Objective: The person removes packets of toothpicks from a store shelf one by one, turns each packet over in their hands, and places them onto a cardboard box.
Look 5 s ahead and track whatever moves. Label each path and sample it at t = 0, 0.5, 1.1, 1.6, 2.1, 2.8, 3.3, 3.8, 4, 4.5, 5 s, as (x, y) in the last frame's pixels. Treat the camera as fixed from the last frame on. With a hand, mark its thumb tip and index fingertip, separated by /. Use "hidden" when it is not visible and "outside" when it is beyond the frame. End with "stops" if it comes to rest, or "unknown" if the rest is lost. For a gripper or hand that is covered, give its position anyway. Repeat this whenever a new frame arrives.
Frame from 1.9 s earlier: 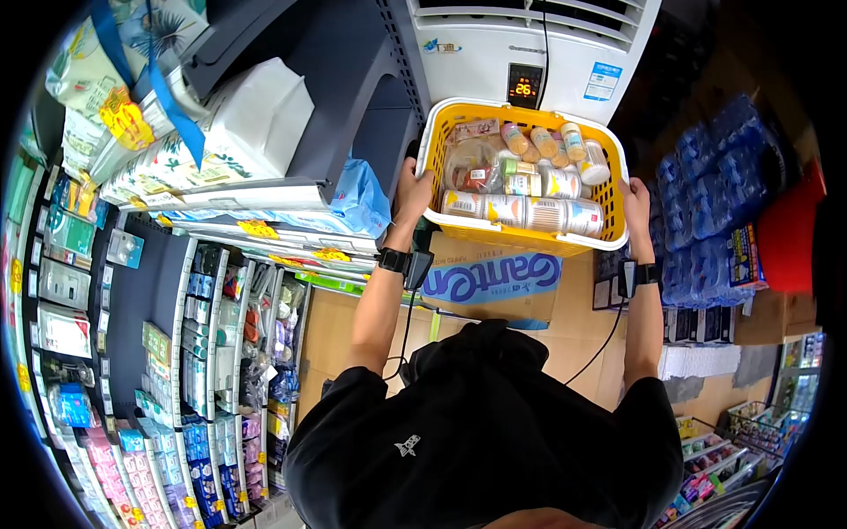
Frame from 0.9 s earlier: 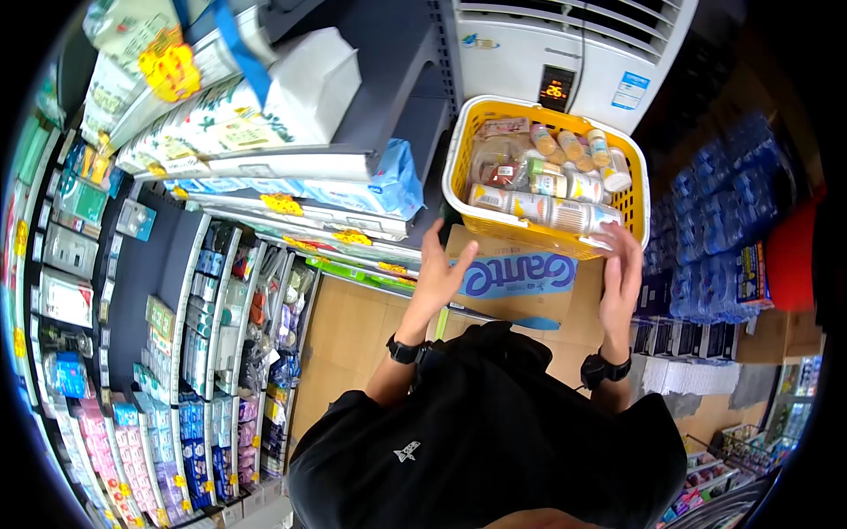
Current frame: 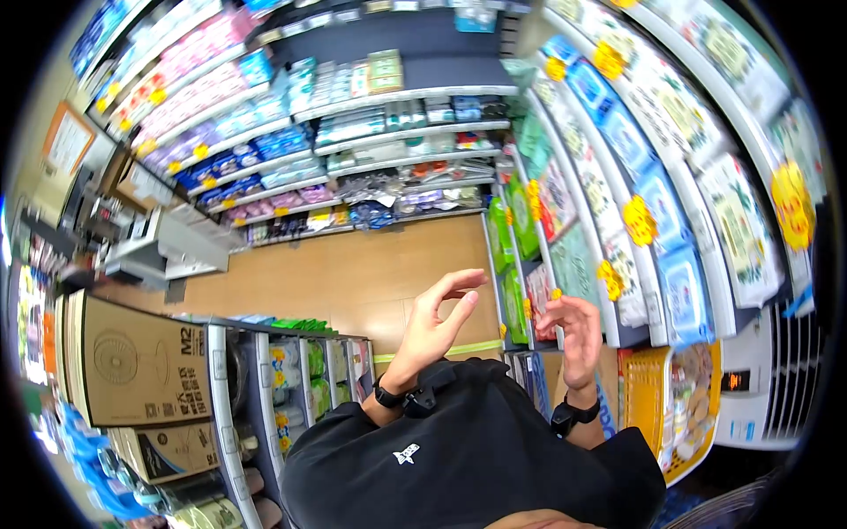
left hand: (476, 296)/(482, 275) (350, 258)/(353, 240) (336, 224)/(343, 213) (326, 201)/(334, 196) (367, 131)/(369, 128) (369, 91)/(370, 92) (365, 82)/(360, 80) (370, 81)/(360, 80) (372, 80)/(364, 79) (372, 82)/(365, 79) (360, 65)/(356, 63)
right hand: (567, 336)/(564, 297) (427, 280)/(430, 242) (395, 245)/(408, 214) (385, 202)/(388, 175) (429, 131)/(430, 113) (420, 86)/(418, 78) (398, 85)/(400, 80) (393, 86)/(398, 77) (390, 86)/(396, 77) (391, 85)/(397, 77) (395, 71)/(399, 64)

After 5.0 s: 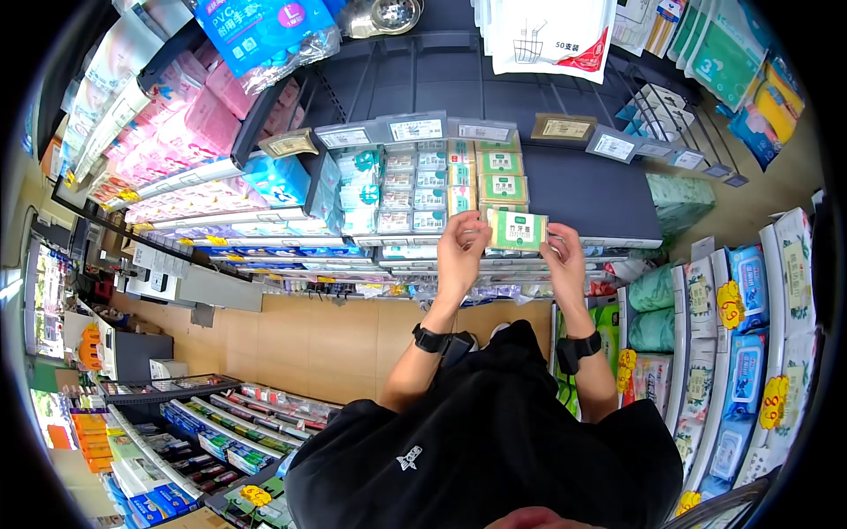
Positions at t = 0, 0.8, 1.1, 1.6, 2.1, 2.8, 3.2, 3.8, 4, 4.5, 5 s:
green and white toothpick packet: (516, 230) (543, 264) (535, 274) (533, 265) (543, 255) (547, 261) (545, 270) (535, 260) (534, 257) (537, 258) (548, 268)
left hand: (487, 232)/(479, 216) (513, 274)/(514, 253) (533, 281)/(529, 248) (547, 281)/(522, 243) (521, 266)/(506, 227) (511, 266)/(511, 236) (511, 251)/(506, 246) (505, 231)/(498, 244) (503, 229)/(496, 241) (506, 231)/(500, 243) (522, 257)/(520, 242)
right hand: (542, 246)/(550, 227) (562, 283)/(578, 254) (538, 304)/(555, 259) (544, 309)/(552, 265) (579, 276)/(576, 256) (589, 273)/(585, 257) (585, 282)/(584, 265) (575, 278)/(573, 262) (574, 275)/(571, 259) (577, 275)/(574, 260) (588, 281)/(585, 265)

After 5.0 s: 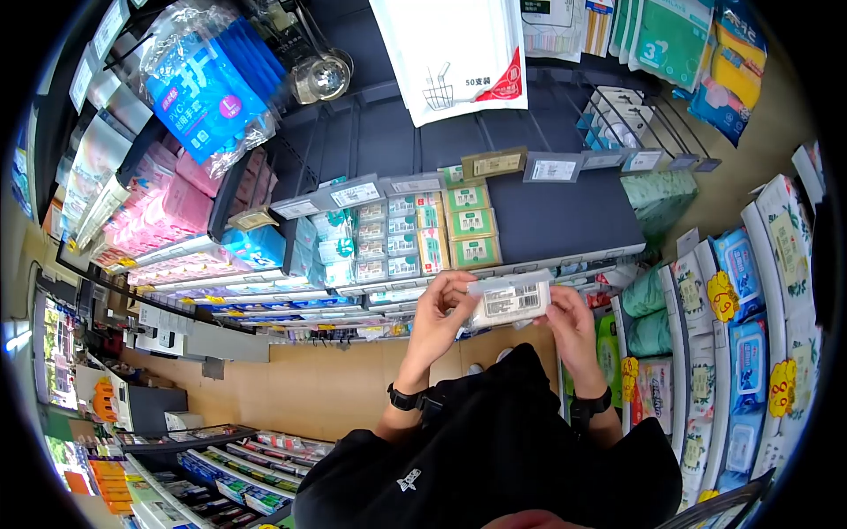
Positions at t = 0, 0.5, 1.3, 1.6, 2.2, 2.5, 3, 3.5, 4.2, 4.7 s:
green and white toothpick packet: (510, 300) (518, 335) (495, 311) (488, 310) (487, 317) (486, 327) (507, 337) (582, 413) outside outside
left hand: (476, 296)/(472, 281) (498, 318)/(500, 318) (467, 311)/(465, 309) (459, 314)/(456, 311) (450, 323)/(453, 311) (448, 329)/(456, 313) (472, 335)/(474, 314) (547, 408)/(552, 382) outside outside
right hand: (550, 308)/(545, 292) (556, 310)/(548, 300) (539, 320)/(532, 308) (530, 316)/(527, 305) (527, 317)/(525, 308) (534, 322)/(529, 308) (549, 341)/(558, 316) (609, 426)/(625, 403) outside outside

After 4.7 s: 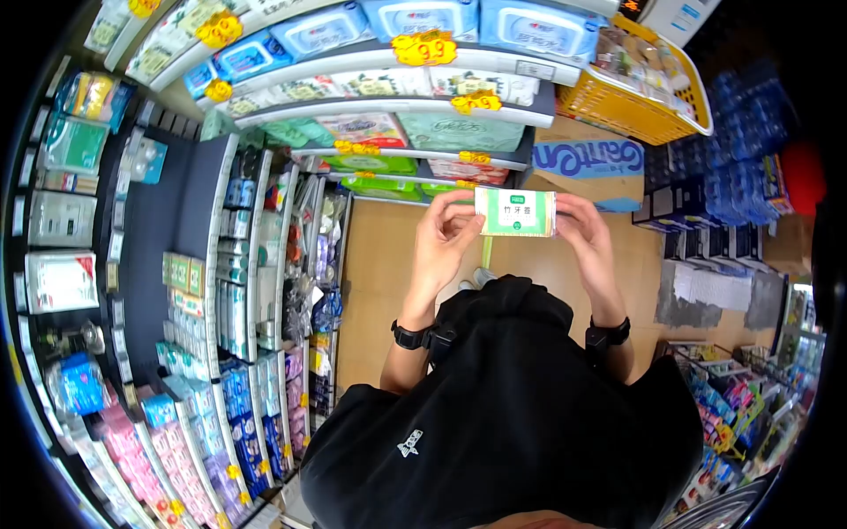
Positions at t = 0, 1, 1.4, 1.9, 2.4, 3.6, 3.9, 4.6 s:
green and white toothpick packet: (516, 212) (587, 167) (572, 153) (555, 143) stops
left hand: (482, 223)/(472, 198) (567, 162)/(562, 155) (553, 152)/(548, 148) (539, 141)/(533, 136) (541, 139)/(540, 134) (504, 163)/(497, 161) (470, 175)/(464, 162) (298, 347)/(288, 336)
right hand: (560, 224)/(559, 200) (613, 180)/(612, 168) (599, 160)/(596, 152) (575, 148)/(575, 143) (572, 145)/(570, 143) (594, 156)/(580, 138) (584, 155)/(555, 129) (348, 282)/(316, 262)

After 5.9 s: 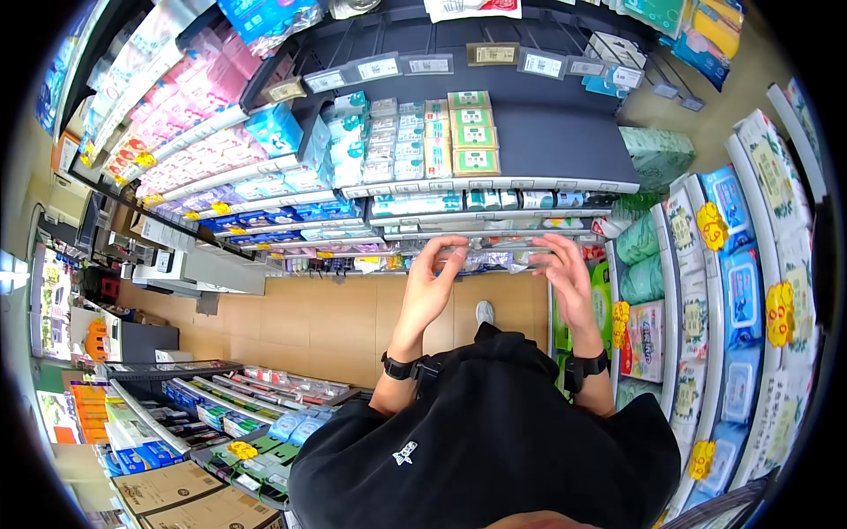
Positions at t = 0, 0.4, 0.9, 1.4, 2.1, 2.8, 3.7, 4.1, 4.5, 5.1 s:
green and white toothpick packet: (474, 136) (474, 136) (474, 136) (475, 137) (485, 146) (521, 171) (532, 185) (527, 183) (528, 177) (524, 185)
left hand: (462, 252)/(464, 243) (470, 179)/(466, 173) (468, 147)/(447, 136) (474, 145)/(451, 133) (460, 148)/(455, 141) (491, 169)/(483, 159) (541, 195)/(516, 162) (541, 192)/(506, 162) (509, 181)/(493, 156) (493, 179)/(491, 162)
right hand: (550, 268)/(548, 235) (543, 187)/(537, 164) (504, 150)/(508, 134) (494, 144)/(506, 131) (509, 153)/(509, 145) (560, 179)/(555, 163) (543, 201)/(537, 174) (541, 199)/(537, 172) (563, 182)/(558, 172) (561, 185)/(556, 177)

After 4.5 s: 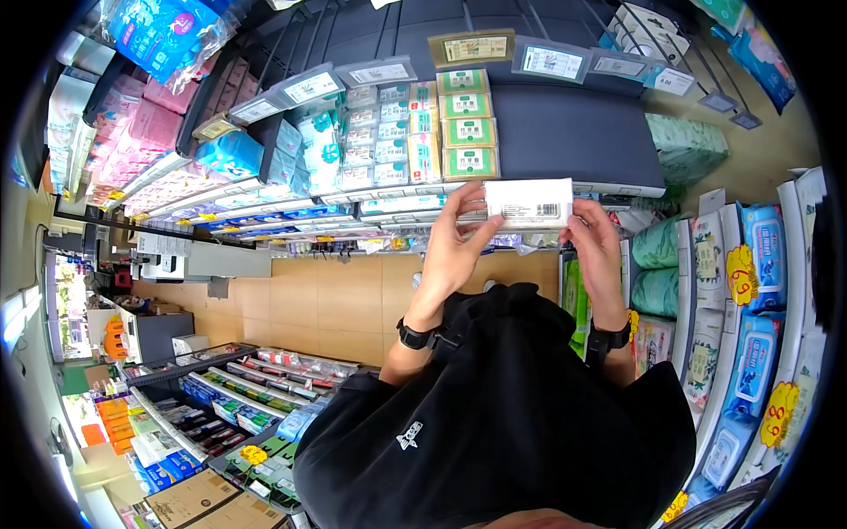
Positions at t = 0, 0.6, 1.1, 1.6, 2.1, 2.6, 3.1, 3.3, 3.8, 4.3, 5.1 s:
green and white toothpick packet: (528, 205) (523, 215) (519, 217) (513, 215) (511, 215) (519, 212) (523, 266) (521, 264) (526, 210) stops
left hand: (500, 221)/(481, 183) (479, 216)/(478, 192) (476, 193)/(477, 198) (470, 193)/(470, 210) (467, 194)/(468, 210) (462, 192)/(474, 191) (522, 240)/(520, 242) (521, 239)/(517, 242) (491, 214)/(493, 212) stops
right hand: (572, 220)/(567, 205) (568, 224)/(563, 211) (563, 229)/(558, 214) (558, 232)/(554, 217) (558, 232)/(553, 217) (561, 225)/(557, 213) (556, 231)/(550, 222) (552, 232)/(545, 225) (568, 219)/(565, 204) (577, 213)/(574, 199) (579, 215)/(576, 199)

